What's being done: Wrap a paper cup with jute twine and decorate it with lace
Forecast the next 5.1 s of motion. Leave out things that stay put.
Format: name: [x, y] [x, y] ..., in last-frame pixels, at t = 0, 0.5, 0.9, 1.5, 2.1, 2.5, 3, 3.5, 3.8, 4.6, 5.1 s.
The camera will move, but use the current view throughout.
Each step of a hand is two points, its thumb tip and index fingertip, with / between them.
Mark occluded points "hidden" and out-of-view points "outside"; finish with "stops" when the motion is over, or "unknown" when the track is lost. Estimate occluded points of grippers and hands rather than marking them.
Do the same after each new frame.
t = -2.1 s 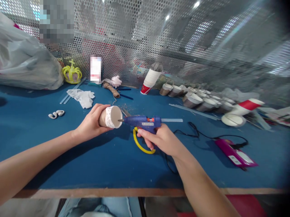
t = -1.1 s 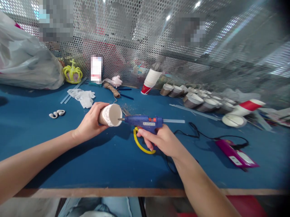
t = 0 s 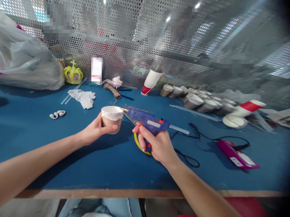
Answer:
twine-wrapped paper cup with lace trim: [111, 119] [110, 113] [111, 116] [111, 118] [112, 118] [111, 114] [106, 97] [108, 97] stops
blue hot glue gun: [149, 122] [145, 124] [143, 126] [141, 126] [140, 128] [150, 117] [152, 103] [142, 103] [145, 106] stops
left hand: [118, 126]/[115, 113] [113, 123]/[104, 106] [109, 121]/[107, 107] [107, 122]/[110, 108] [107, 122]/[109, 108] [111, 123]/[107, 108] [110, 106]/[105, 95] [112, 104]/[106, 94] [112, 101]/[104, 83] [126, 118]/[130, 112] [125, 118]/[131, 113]
right hand: [139, 126]/[135, 129] [136, 128]/[137, 136] [135, 132]/[145, 148] [135, 132]/[142, 143] [134, 134]/[137, 140] [144, 126]/[141, 128] [149, 106]/[151, 111] [144, 107]/[146, 108] [146, 105]/[151, 111] unknown

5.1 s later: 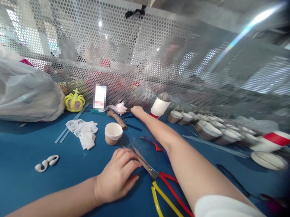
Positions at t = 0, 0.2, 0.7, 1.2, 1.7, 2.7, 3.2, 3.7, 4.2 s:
thin metal wire: hidden [131, 107] [139, 91] [187, 174] [145, 168] [142, 172] outside [140, 176] outside
scissors with red and yellow handles: [153, 174] [153, 174] [153, 174] [153, 174] [153, 174] [164, 189] [181, 210] stops
left hand: [136, 174]/[144, 167] [136, 175]/[143, 168] [136, 177]/[142, 169] [144, 200]/[153, 182] [101, 157]/[101, 166] [124, 148]/[130, 153] [115, 163]/[119, 166] [104, 152]/[111, 156] [125, 170]/[128, 165]

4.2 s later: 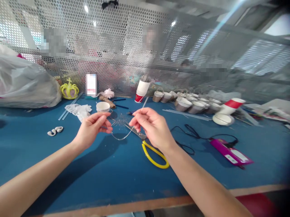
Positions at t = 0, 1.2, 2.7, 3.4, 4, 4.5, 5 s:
thin metal wire: [121, 139] [120, 159] [120, 163] [120, 161] [111, 134] [109, 132] [109, 132]
left hand: [107, 116]/[110, 115] [119, 129]/[115, 131] [116, 123]/[112, 126] [116, 124]/[110, 126] [107, 115]/[101, 118] [102, 109]/[96, 112] [97, 109]/[94, 111]
right hand: [134, 114]/[134, 115] [115, 135]/[115, 140] [120, 138]/[113, 147] [112, 143]/[115, 147] [115, 144]/[118, 148] [114, 142]/[120, 149] [115, 143]/[121, 150]

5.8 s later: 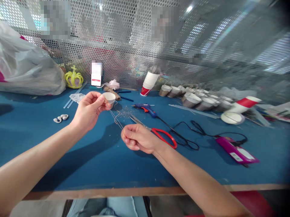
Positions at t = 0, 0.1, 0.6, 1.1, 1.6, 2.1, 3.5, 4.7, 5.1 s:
thin metal wire: [116, 121] [116, 120] [117, 118] [117, 117] [117, 118] [117, 118] [116, 121] [119, 120] [119, 138]
blue-handled pliers: [124, 95] [124, 95] [124, 95] [124, 95] [124, 95] [124, 95] [124, 94] [132, 97] [138, 113]
left hand: [105, 96]/[102, 98] [103, 95]/[100, 97] [103, 93]/[99, 97] [101, 93]/[98, 95] [103, 94]/[99, 96] [103, 93]/[99, 96] [121, 119]/[120, 124] [128, 119]/[124, 124] [135, 132]/[128, 138]
right hand: [124, 131]/[128, 139] [124, 129]/[125, 138] [125, 125]/[128, 135] [124, 126]/[128, 134] [125, 126]/[127, 135] [124, 128]/[125, 134] [125, 97]/[126, 101] [143, 102]/[150, 109] [142, 110]/[128, 114]

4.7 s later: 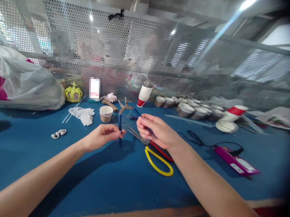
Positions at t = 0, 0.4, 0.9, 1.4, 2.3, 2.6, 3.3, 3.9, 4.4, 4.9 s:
thin metal wire: [116, 135] [116, 155] [109, 150] [106, 159] [100, 159] [100, 158] [101, 159] [104, 158] [109, 153] [108, 156]
blue-handled pliers: [127, 113] [134, 128] [136, 131] [133, 136] [131, 141] stops
left hand: [124, 134]/[120, 139] [131, 148]/[125, 154] [122, 132]/[119, 137] [123, 136]/[124, 138] [122, 139]/[121, 145] [121, 139]/[120, 145] [122, 139]/[120, 143] [122, 137]/[119, 142] [123, 137]/[119, 141] [124, 138]/[121, 141]
right hand: [137, 118]/[144, 124] [137, 124]/[124, 129] [136, 138]/[129, 121] [133, 144]/[127, 126] [134, 147]/[126, 131] [135, 148]/[127, 132] stops

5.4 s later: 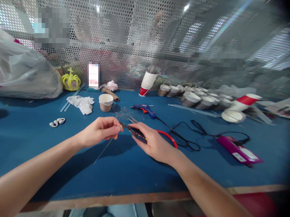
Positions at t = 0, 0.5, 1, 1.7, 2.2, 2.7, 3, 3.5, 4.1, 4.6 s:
thin metal wire: [107, 145] [104, 148] [105, 147] [105, 147] [107, 151] [113, 152] [115, 142] [112, 117] [95, 140] [80, 122]
blue-handled pliers: [134, 131] [132, 131] [133, 130] [133, 131] [134, 132] [133, 133] [133, 132] [136, 125] [136, 130] [131, 129]
left hand: [124, 128]/[120, 132] [123, 128]/[119, 133] [122, 127]/[119, 132] [122, 127]/[120, 130] [121, 129]/[121, 133] [124, 134]/[115, 135] [121, 130]/[114, 133] [125, 127]/[126, 126] [122, 124]/[122, 133] [117, 119]/[110, 125]
right hand: [133, 137]/[127, 126] [133, 138]/[127, 125] [132, 138]/[127, 124] [131, 137]/[126, 125] [132, 137]/[126, 127] [132, 139]/[125, 128] [133, 137]/[126, 128] [134, 128]/[128, 125] [132, 135]/[126, 127] [127, 132]/[124, 126]

